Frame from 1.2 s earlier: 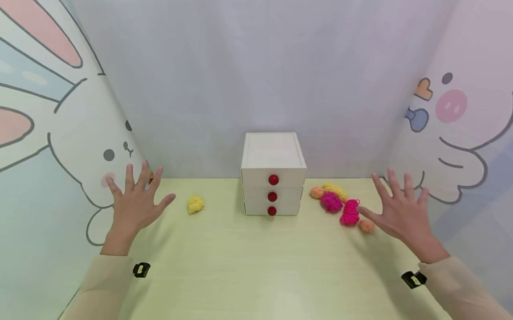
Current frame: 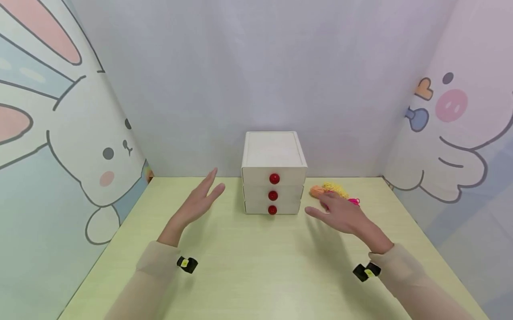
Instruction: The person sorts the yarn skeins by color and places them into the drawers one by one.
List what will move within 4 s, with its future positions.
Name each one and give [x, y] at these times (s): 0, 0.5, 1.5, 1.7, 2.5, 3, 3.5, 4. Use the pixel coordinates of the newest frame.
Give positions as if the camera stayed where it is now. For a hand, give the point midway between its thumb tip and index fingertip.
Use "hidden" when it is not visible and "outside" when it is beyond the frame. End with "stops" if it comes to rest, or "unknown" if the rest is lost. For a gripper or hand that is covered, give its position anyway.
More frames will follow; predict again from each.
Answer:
white top drawer with red knob: [274, 177] [274, 177] [274, 177] [274, 177] [274, 177] [274, 178] [275, 183] [275, 188]
left hand: [218, 177] [237, 160] [247, 142] [250, 142] stops
right hand: [313, 203] [289, 200] [272, 182] [270, 182] [268, 180] [269, 182] [271, 189] [271, 196]

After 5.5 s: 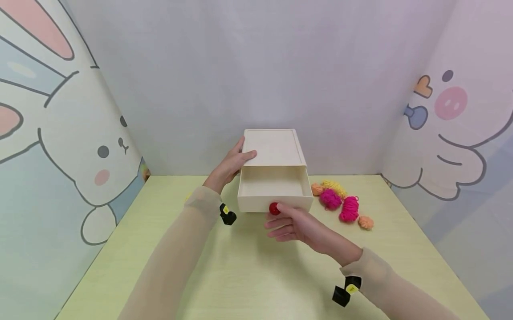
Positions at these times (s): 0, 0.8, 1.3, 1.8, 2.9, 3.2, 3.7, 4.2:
small orange yarn skein: [366, 222] [366, 222] [366, 222] [365, 223] [352, 214] [337, 200] [303, 177] [271, 179]
right hand: [272, 215] [338, 238] [365, 224] [367, 224] [353, 221] [338, 205] [301, 183] [268, 185]

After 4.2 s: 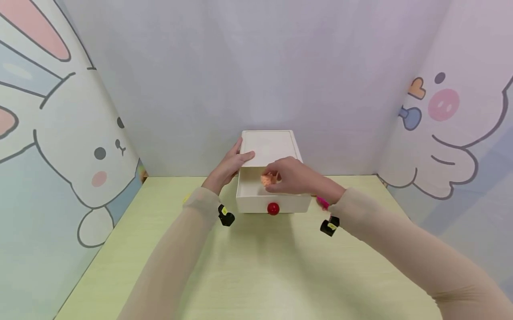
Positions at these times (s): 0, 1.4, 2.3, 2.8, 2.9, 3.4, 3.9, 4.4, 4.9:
small orange yarn skein: [269, 180] [251, 191] stops
small orange yarn skein: [313, 190] [313, 190] [313, 190] [313, 190] [313, 190] [313, 190] [313, 188] [312, 187] [317, 179]
right hand: [265, 185] [258, 188] [317, 173] [314, 178] [314, 180] [314, 187] [314, 192] [313, 191] [319, 183]

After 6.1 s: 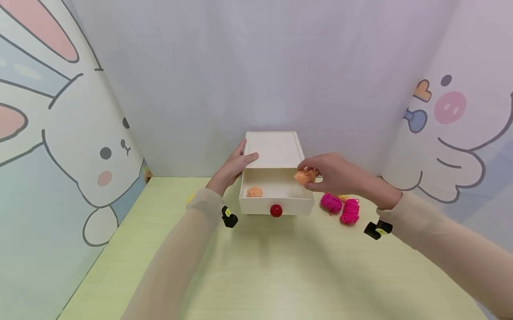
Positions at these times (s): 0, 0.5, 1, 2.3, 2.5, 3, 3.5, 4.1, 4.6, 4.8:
white top drawer with red knob: [277, 200] [277, 200] [277, 200] [277, 200] [277, 200] [277, 200] [276, 200] [276, 200] [276, 191] [276, 187]
small orange yarn skein: [304, 177] [280, 186] [275, 190] [276, 186] stops
right hand: [303, 182] [279, 190] [273, 195] [321, 194] [319, 206] [298, 233] [276, 221] [272, 213] [272, 201] [271, 196]

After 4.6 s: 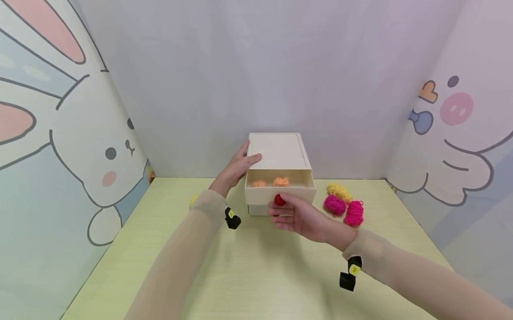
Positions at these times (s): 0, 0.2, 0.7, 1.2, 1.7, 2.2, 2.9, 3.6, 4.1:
white top drawer with red knob: [280, 192] [279, 188] [278, 182] stops
right hand: [275, 202] [275, 197] [274, 188] [274, 183] [273, 181] [280, 186] [293, 201] [279, 203] [273, 201]

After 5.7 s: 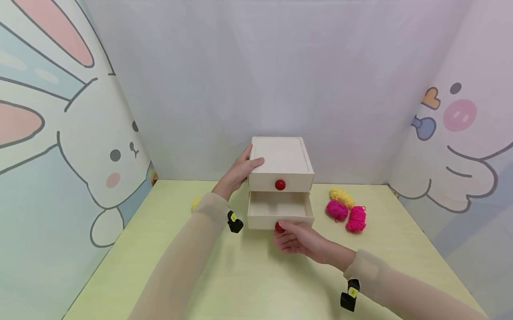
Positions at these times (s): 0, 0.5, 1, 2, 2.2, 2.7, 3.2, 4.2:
round magenta yarn skein: [337, 210] [337, 210] [337, 210] [337, 210] [337, 210] [335, 209] [332, 211] [326, 200]
right hand: [277, 232] [276, 240] [278, 247] [339, 216] [337, 210] [335, 209] [331, 214] [324, 205]

